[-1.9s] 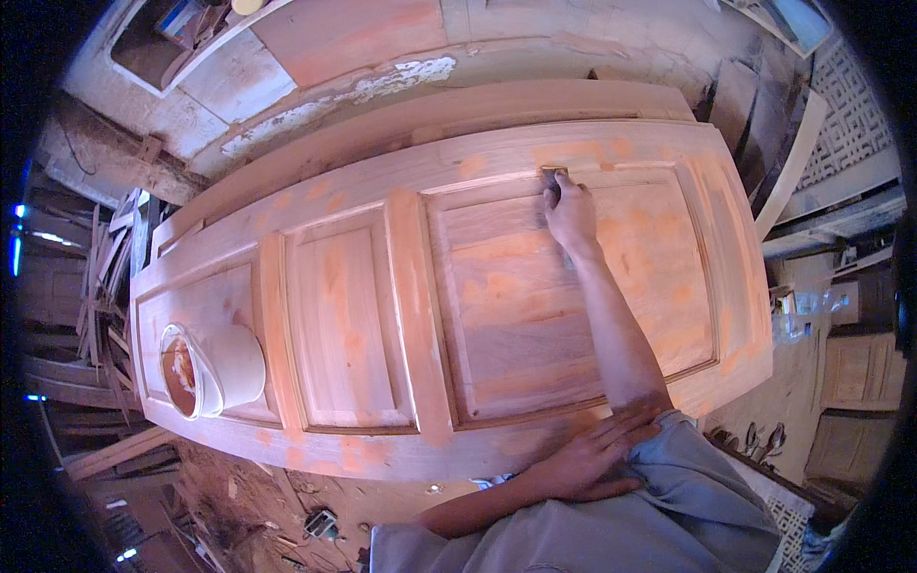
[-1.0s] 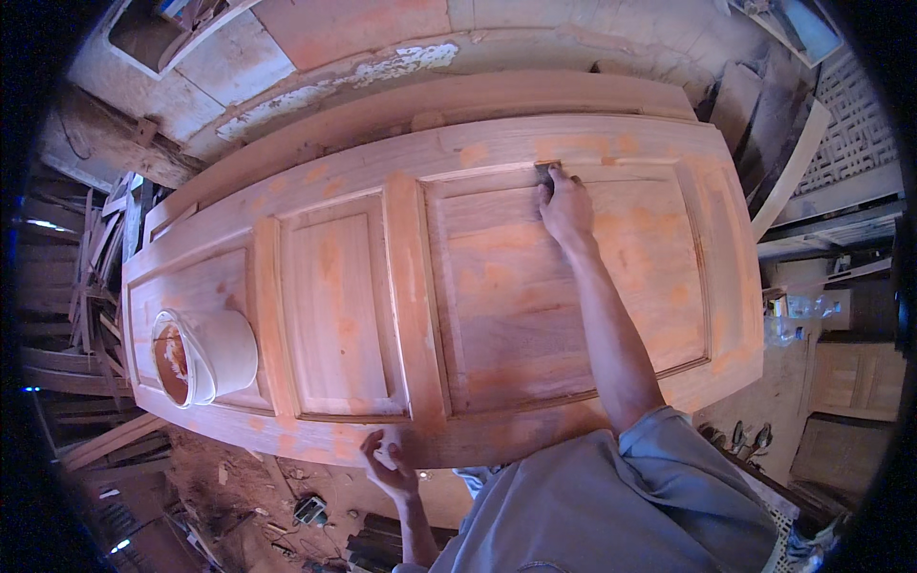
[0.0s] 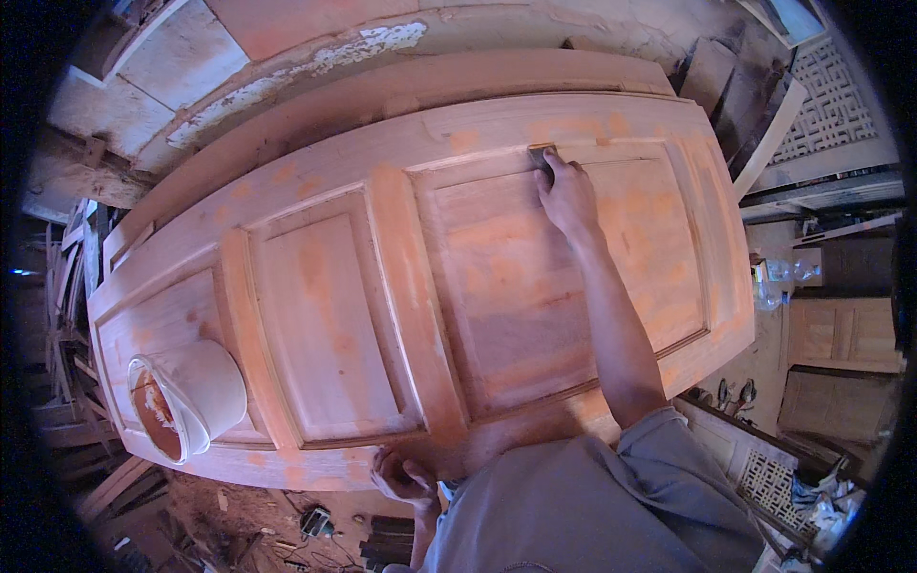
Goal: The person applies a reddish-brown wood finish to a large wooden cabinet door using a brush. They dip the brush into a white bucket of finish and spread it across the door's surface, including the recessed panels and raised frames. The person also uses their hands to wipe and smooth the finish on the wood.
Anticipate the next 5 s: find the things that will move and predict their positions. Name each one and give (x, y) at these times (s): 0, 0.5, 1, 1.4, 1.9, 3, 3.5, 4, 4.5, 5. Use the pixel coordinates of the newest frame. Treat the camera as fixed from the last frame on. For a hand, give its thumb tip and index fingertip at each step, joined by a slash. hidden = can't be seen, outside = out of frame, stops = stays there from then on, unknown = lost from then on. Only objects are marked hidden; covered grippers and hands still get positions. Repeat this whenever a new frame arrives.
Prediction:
metal putty knife with dark handle: (549, 176) (589, 209) (667, 244) (619, 179) (612, 172) stops
right hand: (541, 172)/(549, 153) (577, 180)/(586, 166) (655, 229)/(665, 209) (610, 178)/(622, 158) (602, 170)/(616, 156) (598, 164)/(608, 156) (600, 168)/(610, 159) (600, 163)/(608, 157) stops

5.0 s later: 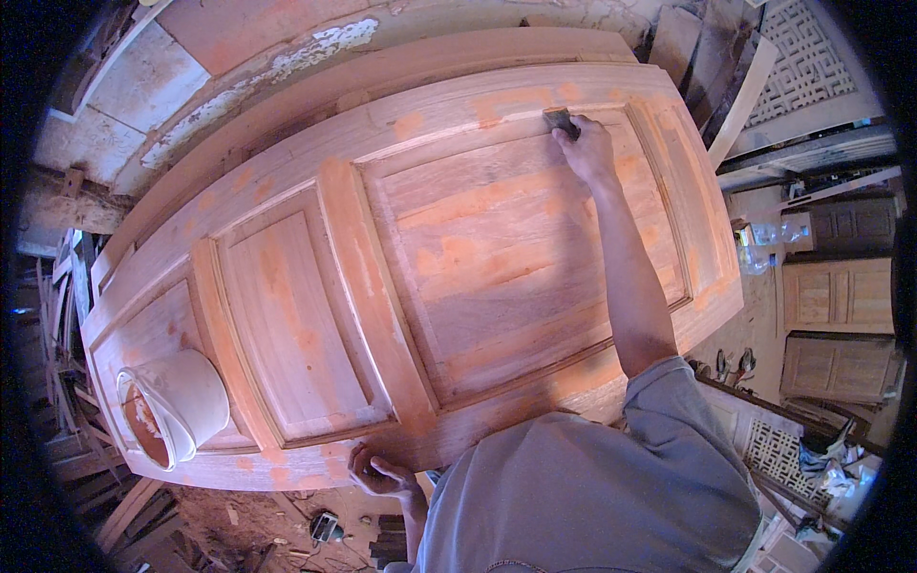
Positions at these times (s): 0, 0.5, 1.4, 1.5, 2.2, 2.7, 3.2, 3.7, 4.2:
metal putty knife with dark handle: (570, 135) (585, 138) (571, 136) (571, 136) (615, 121) (590, 73) (578, 59) (568, 39) (600, 171)
right hand: (557, 129)/(568, 121) (568, 131)/(578, 129) (556, 135)/(567, 124) (555, 134)/(567, 124) (602, 119)/(604, 110) (583, 101)/(587, 94) (570, 107)/(577, 98) (573, 75)/(574, 62) (586, 141)/(586, 140)

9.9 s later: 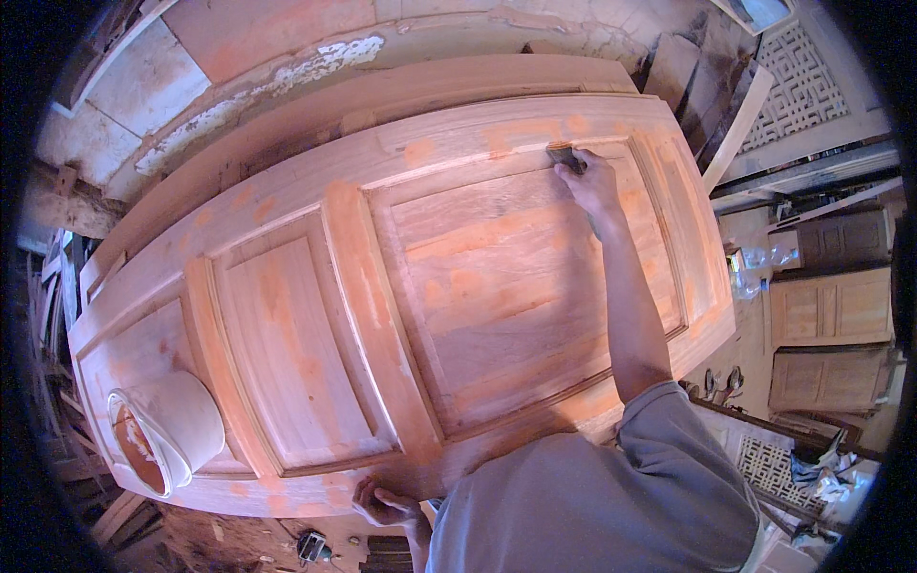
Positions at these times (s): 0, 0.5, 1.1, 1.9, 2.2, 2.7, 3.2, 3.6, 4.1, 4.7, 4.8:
metal putty knife with dark handle: (577, 175) (576, 172) (585, 173) (585, 176) (571, 173) (579, 170) (584, 173) (582, 170) (581, 178) (601, 219) (608, 242)
right hand: (557, 168)/(568, 155) (558, 166)/(570, 150) (564, 161)/(575, 149) (565, 168)/(577, 153) (554, 166)/(563, 152) (560, 158)/(571, 150) (565, 169)/(573, 159) (561, 166)/(568, 160) (562, 166)/(573, 159) (594, 188)/(601, 174) (606, 212)/(610, 193)

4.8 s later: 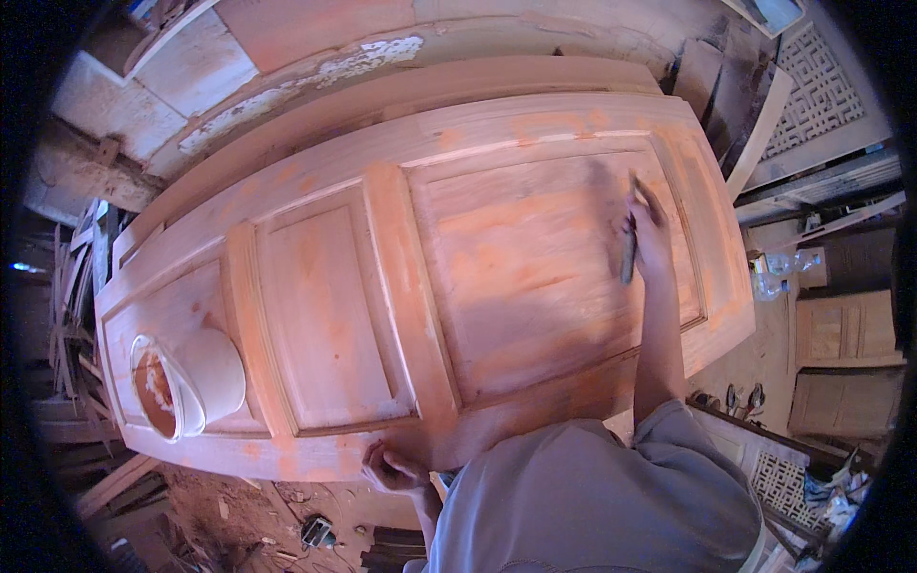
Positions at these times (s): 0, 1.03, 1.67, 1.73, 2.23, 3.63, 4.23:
metal putty knife with dark handle: (630, 229) (600, 409) (618, 419) (615, 415) (606, 411) (362, 456) (157, 403)
left hand: (385, 452)/(384, 447) (386, 468)/(383, 459) (457, 506)/(456, 498) (453, 509)/(452, 501) (458, 483)/(457, 474) (369, 490)/(371, 481) (361, 518)/(367, 510)
right hand: (628, 199)/(632, 184) (596, 416)/(608, 391) (625, 404)/(614, 401) (621, 400)/(608, 396) (615, 395)/(604, 389) (379, 476)/(355, 443) (185, 413)/(158, 394)

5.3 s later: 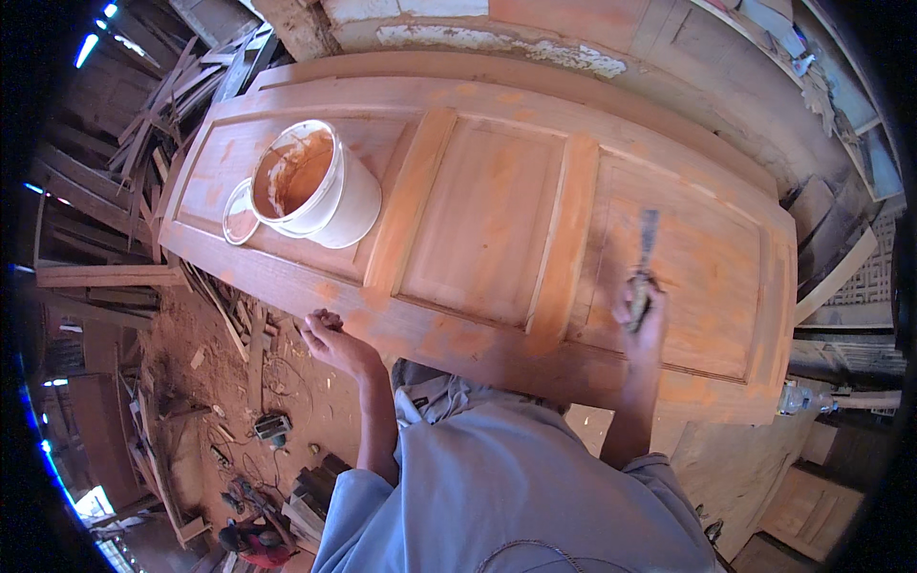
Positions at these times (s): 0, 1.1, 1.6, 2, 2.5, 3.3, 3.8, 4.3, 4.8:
metal putty knife with dark handle: (642, 269) (439, 253) (400, 216) (365, 263) (369, 264) (384, 257) (411, 254) (410, 262) (414, 263)
white plastic lid with orange powder: (242, 212) (242, 212) (242, 212) (242, 212) (244, 213) (248, 212) (244, 184) stops
left hand: (306, 319)/(324, 317) (234, 277)/(243, 276) (249, 246)/(238, 240) (256, 246)/(244, 239) (257, 245)/(249, 242) (248, 250)/(247, 243) (266, 244)/(249, 227) (265, 244)/(256, 232) (274, 293)/(279, 288)
right hand: (649, 285)/(634, 271) (450, 272)/(450, 265) (417, 236)/(415, 235) (404, 238)/(390, 241) (401, 238)/(393, 244) (404, 245)/(405, 245) (425, 270)/(427, 264) (419, 291)/(432, 280) (514, 341)/(541, 330)

